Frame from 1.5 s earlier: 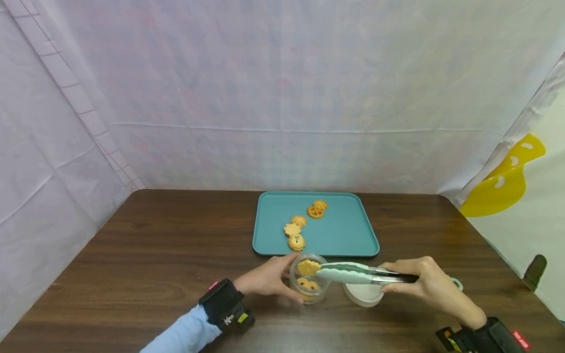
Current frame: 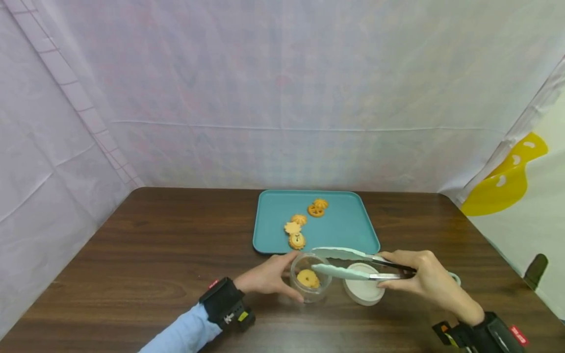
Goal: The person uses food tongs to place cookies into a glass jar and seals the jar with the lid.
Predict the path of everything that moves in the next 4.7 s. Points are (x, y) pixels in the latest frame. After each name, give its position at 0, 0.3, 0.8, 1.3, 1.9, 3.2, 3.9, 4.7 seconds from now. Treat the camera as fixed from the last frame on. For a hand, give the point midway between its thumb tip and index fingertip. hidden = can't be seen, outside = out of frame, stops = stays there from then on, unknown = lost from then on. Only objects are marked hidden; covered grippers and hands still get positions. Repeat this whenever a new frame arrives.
mint-tipped metal tongs: (366, 267) (364, 250) (344, 240) (336, 243) (338, 242) (359, 244) (364, 264) (360, 274)
round cookie with dark marks: (298, 240) (298, 240) (298, 240) (298, 240) (299, 232) (312, 230) (312, 257) (308, 269)
right hand: (375, 270) (370, 254) (346, 244) (335, 246) (337, 246) (366, 250) (372, 268) (366, 275)

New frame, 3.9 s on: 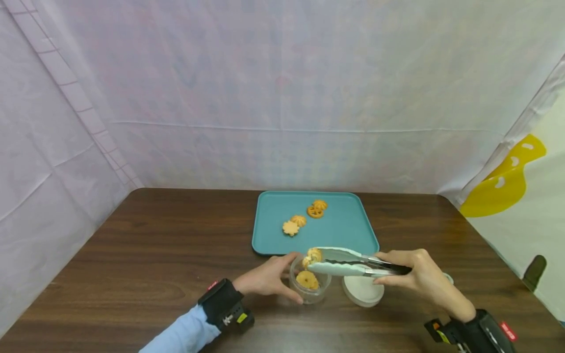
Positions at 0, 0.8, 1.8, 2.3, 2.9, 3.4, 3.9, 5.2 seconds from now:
mint-tipped metal tongs: (364, 265) (359, 275) (359, 277) (357, 271) (347, 242) (330, 238) (326, 235) (337, 235)
round cookie with dark marks: (312, 258) (307, 270) (312, 278) (315, 282) stops
right hand: (372, 269) (365, 277) (365, 279) (365, 273) (353, 247) (332, 240) (327, 237) (339, 239)

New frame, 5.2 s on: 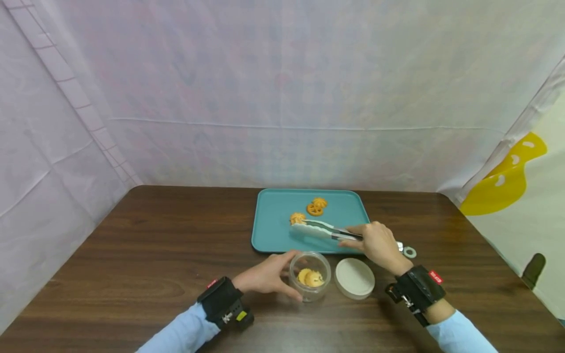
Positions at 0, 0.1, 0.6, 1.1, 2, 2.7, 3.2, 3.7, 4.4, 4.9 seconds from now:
mint-tipped metal tongs: (336, 233) (338, 234) (348, 235) (353, 245) (362, 271) (362, 272) (362, 273) (360, 272) (354, 246) (340, 234)
pale flower-shaped cookie: (298, 223) (298, 222) (304, 221) (307, 230) (312, 263) (312, 265) (311, 265) (308, 278) stops
right hand: (339, 237) (341, 238) (353, 240) (360, 249) (367, 274) (367, 274) (366, 275) (366, 275) (360, 250) (343, 237)

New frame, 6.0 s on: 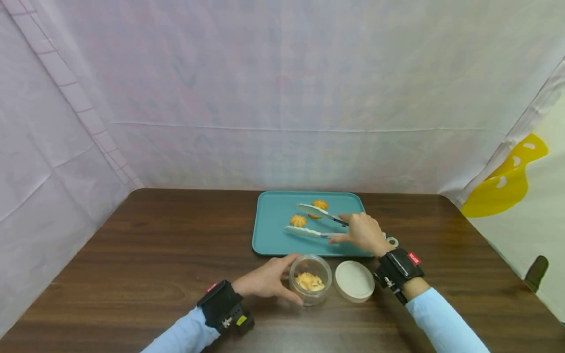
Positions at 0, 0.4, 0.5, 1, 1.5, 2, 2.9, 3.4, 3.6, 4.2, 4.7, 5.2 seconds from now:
mint-tipped metal tongs: (328, 227) (327, 228) (327, 228) (328, 227) (331, 228) (342, 230) (362, 258) (363, 274) (363, 275) (363, 276) (363, 273) (362, 236)
golden swirl cookie: (298, 222) (298, 222) (298, 222) (297, 220) (299, 221) (306, 219) (313, 250) (313, 270) (313, 271) stops
right hand: (331, 229) (331, 231) (331, 231) (330, 229) (333, 230) (346, 233) (369, 261) (368, 275) (368, 277) (369, 278) (368, 274) (366, 240)

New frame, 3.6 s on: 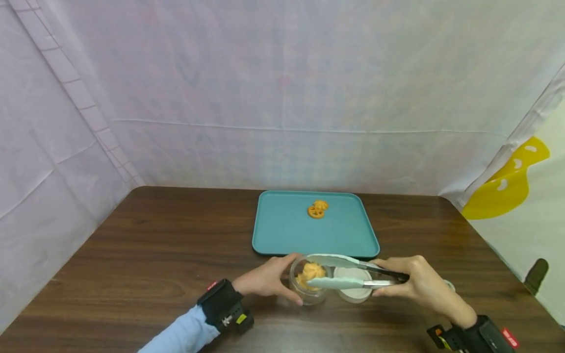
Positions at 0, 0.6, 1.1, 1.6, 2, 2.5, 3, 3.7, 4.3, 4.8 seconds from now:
mint-tipped metal tongs: (364, 276) (364, 276) (364, 273) (363, 236) (352, 226) (344, 222) (343, 225) (337, 222) stops
right hand: (369, 277) (369, 279) (369, 274) (366, 241) (356, 231) (348, 226) (346, 227) (338, 224) stops

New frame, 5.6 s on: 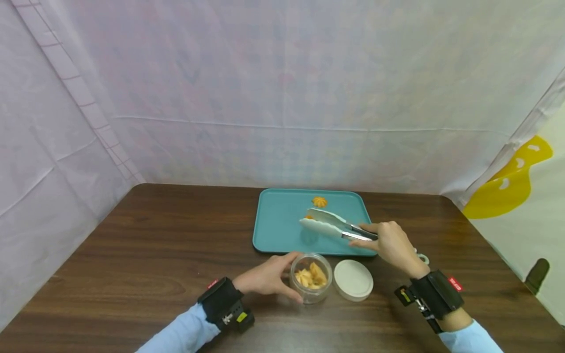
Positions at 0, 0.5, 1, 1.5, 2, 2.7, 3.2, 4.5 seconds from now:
mint-tipped metal tongs: (348, 230) (355, 241) (360, 257) (358, 271) (358, 273) (358, 274) (358, 272) (357, 219)
pretzel-shaped cookie: (309, 217) (311, 225) (314, 246) (312, 265) (312, 267) (306, 279) stops
right hand: (351, 235) (361, 246) (367, 260) (365, 273) (364, 275) (364, 276) (364, 275) (361, 225)

